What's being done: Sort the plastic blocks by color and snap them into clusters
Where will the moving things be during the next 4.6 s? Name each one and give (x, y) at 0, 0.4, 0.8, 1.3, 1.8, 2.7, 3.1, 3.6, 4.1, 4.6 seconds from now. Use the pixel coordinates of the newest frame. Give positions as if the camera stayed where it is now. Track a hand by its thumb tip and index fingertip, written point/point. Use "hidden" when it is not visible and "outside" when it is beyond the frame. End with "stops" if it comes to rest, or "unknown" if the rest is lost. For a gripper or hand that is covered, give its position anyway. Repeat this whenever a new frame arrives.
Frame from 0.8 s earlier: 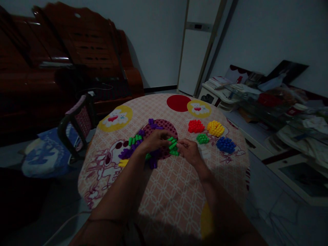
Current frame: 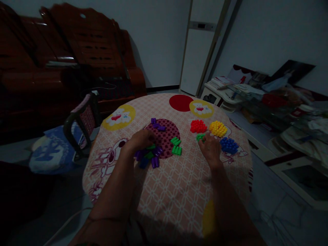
green plastic block: (175, 141) (175, 141) (176, 141) (181, 142) (197, 137) (196, 139) hidden hidden hidden hidden
green plastic block: (140, 137) (140, 137) (140, 137) (140, 137) (140, 137) (141, 136) (151, 137) (181, 144) (210, 141) (209, 141)
left hand: (149, 144)/(155, 141) (152, 144)/(155, 143) (174, 142)/(172, 140) (179, 142)/(180, 140) (178, 142)/(180, 140) (139, 137)/(135, 136) (151, 138)/(151, 135) (180, 147)/(182, 142) (177, 150)/(179, 146) (176, 153)/(179, 147)
right hand: (201, 140)/(202, 141) (200, 138)/(201, 140) (198, 138)/(197, 141) (188, 142)/(186, 144) (196, 139)/(197, 141) (197, 138)/(197, 140) (195, 139)/(194, 140) (182, 145)/(182, 145) (213, 142)/(212, 140) (213, 144)/(209, 141)

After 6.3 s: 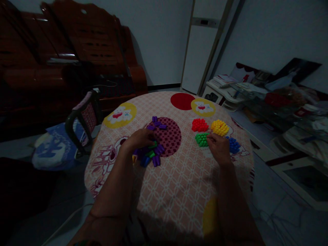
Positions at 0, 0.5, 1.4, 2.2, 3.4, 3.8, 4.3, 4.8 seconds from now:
green plastic block: (153, 145) (166, 136) (213, 144) (209, 141) hidden hidden hidden hidden
green plastic block: (151, 154) (151, 154) (151, 154) (151, 154) (180, 141) (206, 143) (205, 144) (198, 140)
left hand: (152, 144)/(156, 140) (166, 136)/(165, 135) (175, 140)/(175, 138) (151, 146)/(154, 144) (178, 143)/(173, 143) (176, 141)/(173, 143) (169, 140)/(168, 142) (133, 140)/(128, 141)
right hand: (208, 139)/(205, 139) (185, 147)/(184, 144) (216, 147)/(213, 145) (210, 141)/(207, 141) (182, 143)/(183, 143) (205, 145)/(206, 144) (205, 147)/(205, 146) (197, 143)/(197, 145)

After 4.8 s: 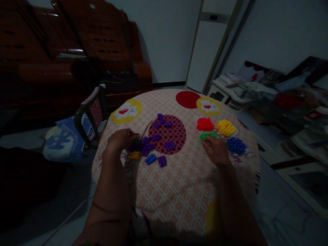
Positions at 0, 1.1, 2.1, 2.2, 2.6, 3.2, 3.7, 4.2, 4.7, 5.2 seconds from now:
yellow plastic block: (134, 155) (134, 155) (134, 155) (134, 155) (134, 156) (134, 156) (194, 142) (192, 148) (231, 124) (234, 124)
green plastic block: (136, 141) (186, 149) (206, 140) (203, 140) hidden hidden hidden hidden hidden hidden
left hand: (139, 136)/(133, 137) (184, 148)/(189, 142) (180, 146)/(185, 143) (180, 146)/(185, 144) (156, 140)/(156, 139) (135, 157)/(136, 154) (191, 144)/(194, 141) (187, 147)/(194, 144) (185, 150)/(191, 148) (185, 152)/(193, 152)
right hand: (202, 142)/(202, 144) (185, 148)/(185, 148) (203, 139)/(205, 139) (202, 138)/(203, 140) (188, 144)/(187, 147) (188, 144)/(187, 146) (197, 136)/(189, 145) (194, 145)/(192, 143) (232, 127)/(230, 124) (238, 122)/(235, 121)

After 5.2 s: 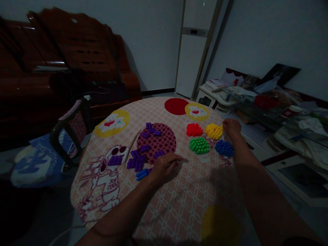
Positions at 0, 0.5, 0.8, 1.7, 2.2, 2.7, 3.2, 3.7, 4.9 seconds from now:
blue plastic block: (142, 174) (142, 174) (142, 174) (142, 174) (142, 174) (173, 167) (200, 160) (215, 162) hidden
purple plastic block: (151, 175) (151, 175) (151, 175) (151, 175) (152, 174) (161, 176) (169, 177) stops
bunch of purple blocks: (151, 131) (151, 131) (151, 131) (157, 133) (152, 153) (155, 152) (156, 153) (156, 153) (153, 151)
left hand: (175, 162)/(184, 161) (174, 163)/(184, 162) (178, 165)/(186, 164) (161, 129)/(159, 124) (156, 146)/(160, 145) (158, 146)/(159, 145) (158, 146)/(160, 145) (158, 146)/(159, 145) (138, 137)/(143, 132)
right hand: (225, 125)/(222, 125) (229, 124)/(224, 121) (198, 151)/(194, 150) (190, 156)/(188, 155) (153, 173)/(152, 171) (142, 183)/(144, 184) (201, 162)/(197, 158) (220, 164)/(215, 160) (180, 169)/(177, 166)

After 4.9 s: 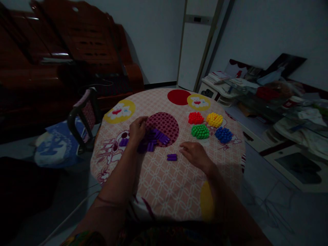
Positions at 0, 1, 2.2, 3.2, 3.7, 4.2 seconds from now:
purple plastic block: hidden (179, 143) (206, 144) stops
purple plastic block: hidden hidden hidden (167, 136) (183, 145) (211, 143)
left hand: (144, 123)/(148, 119) (162, 136)/(164, 132) (155, 131)/(157, 130) (166, 137)/(169, 134) (183, 147)/(182, 143) (183, 145)/(184, 143)
right hand: (182, 150)/(180, 148) (181, 147)/(178, 140) (207, 146)/(207, 144) (216, 146)/(214, 144) (189, 147)/(187, 145) (212, 147)/(211, 148)

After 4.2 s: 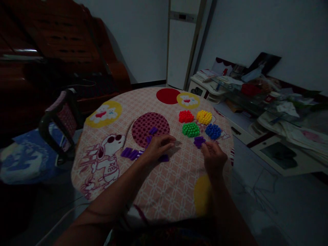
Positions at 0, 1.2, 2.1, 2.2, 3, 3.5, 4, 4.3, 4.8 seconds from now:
purple plastic block: hidden hidden hidden hidden (179, 153) (198, 149) (195, 144) (193, 142) hidden
purple plastic block: hidden (146, 158) (142, 163) (143, 165) (153, 175) stops
left hand: (174, 145)/(175, 142) (146, 133)/(146, 130) (132, 135)/(132, 140) (134, 135)/(134, 139) (141, 136)/(141, 139) (141, 136)/(142, 139) (141, 136)/(141, 139) (145, 136)/(146, 136) (154, 136)/(156, 130)
right hand: (202, 145)/(202, 145) (204, 146)/(203, 151) (142, 167)/(140, 164) (143, 169)/(142, 167) (184, 156)/(182, 155) (200, 152)/(201, 153) unknown

